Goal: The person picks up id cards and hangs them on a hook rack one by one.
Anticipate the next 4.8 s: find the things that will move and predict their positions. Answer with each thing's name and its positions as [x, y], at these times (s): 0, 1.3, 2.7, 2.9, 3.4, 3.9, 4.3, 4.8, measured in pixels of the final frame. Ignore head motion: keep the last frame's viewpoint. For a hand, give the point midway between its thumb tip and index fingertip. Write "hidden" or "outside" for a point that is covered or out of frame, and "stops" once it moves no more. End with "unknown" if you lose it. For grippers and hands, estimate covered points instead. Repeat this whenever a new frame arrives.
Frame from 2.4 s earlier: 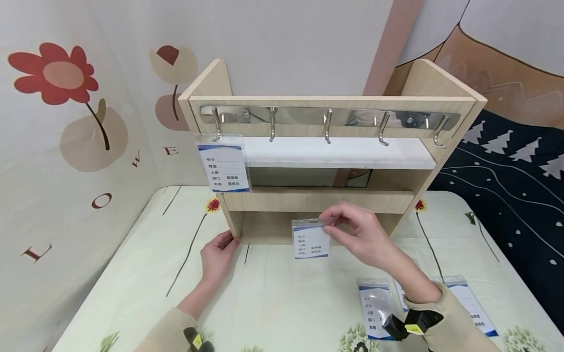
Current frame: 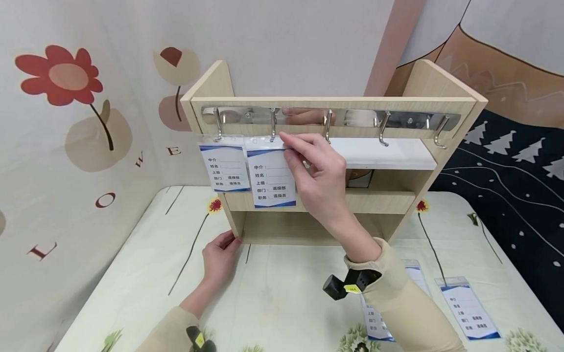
right hand: [275, 143] [295, 180] [351, 263] [354, 264] [357, 266] [358, 273] [359, 276] [361, 281]

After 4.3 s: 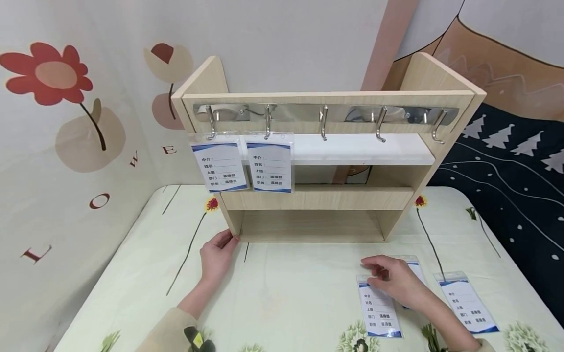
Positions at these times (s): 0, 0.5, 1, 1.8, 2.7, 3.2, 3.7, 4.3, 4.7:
right hand: [357, 273] [360, 278] [362, 281] [368, 284] stops

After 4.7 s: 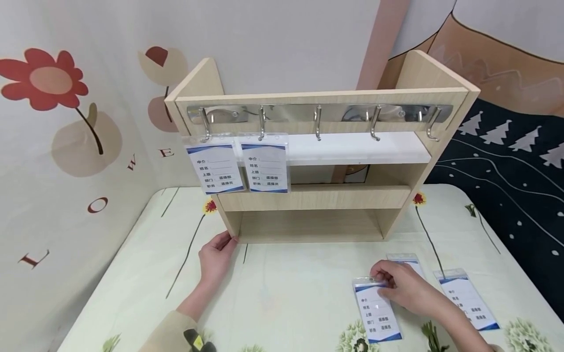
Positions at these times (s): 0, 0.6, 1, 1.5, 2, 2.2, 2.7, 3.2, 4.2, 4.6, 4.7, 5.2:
blue and white ID card in clear sleeve: [376, 311] [373, 309] [372, 310] [366, 300] [364, 285] [363, 279] [364, 261] [363, 246] [342, 207] [333, 194] [330, 193] [317, 181]
right hand: [366, 288] [363, 286] [361, 286] [360, 275] [362, 266] [363, 261] [366, 246] [367, 233] [355, 189] [343, 172] [339, 169] [324, 154]

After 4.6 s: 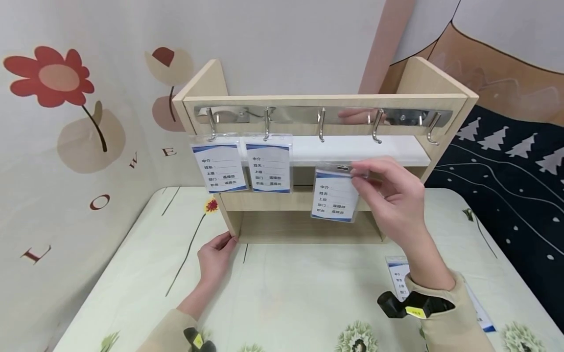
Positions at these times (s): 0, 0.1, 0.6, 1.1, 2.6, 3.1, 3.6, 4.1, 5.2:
blue and white ID card in clear sleeve: [335, 194] [333, 193] [320, 181] [314, 175] [321, 174] [322, 176] [319, 171] [322, 175] [320, 176]
right hand: [346, 173] [341, 170] [327, 155] [325, 144] [327, 138] stops

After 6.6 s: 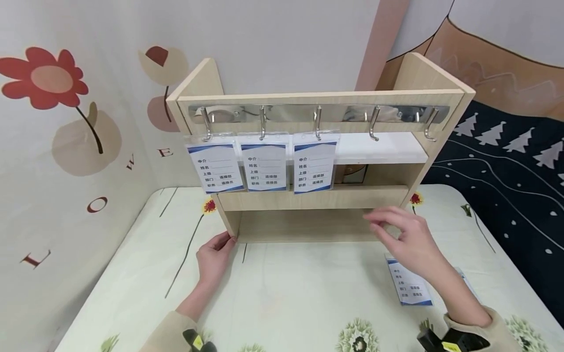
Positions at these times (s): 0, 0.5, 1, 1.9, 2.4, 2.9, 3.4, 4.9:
right hand: [361, 224] [396, 266] [406, 276] [405, 270] [401, 261] stops

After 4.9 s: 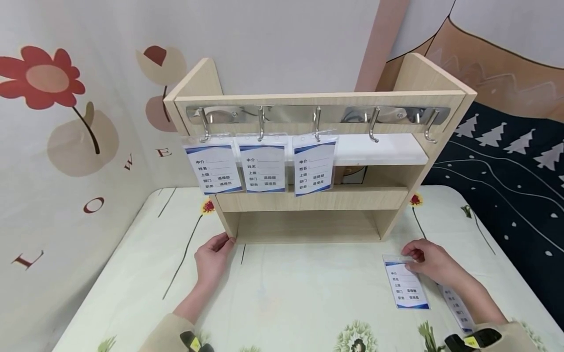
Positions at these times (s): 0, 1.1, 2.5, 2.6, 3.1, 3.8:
blue and white ID card in clear sleeve: [405, 283] [404, 284] [397, 280] [396, 278] [399, 274] [394, 245]
right hand: [397, 262] [397, 260] [390, 254] [390, 253] [393, 250] [400, 228]

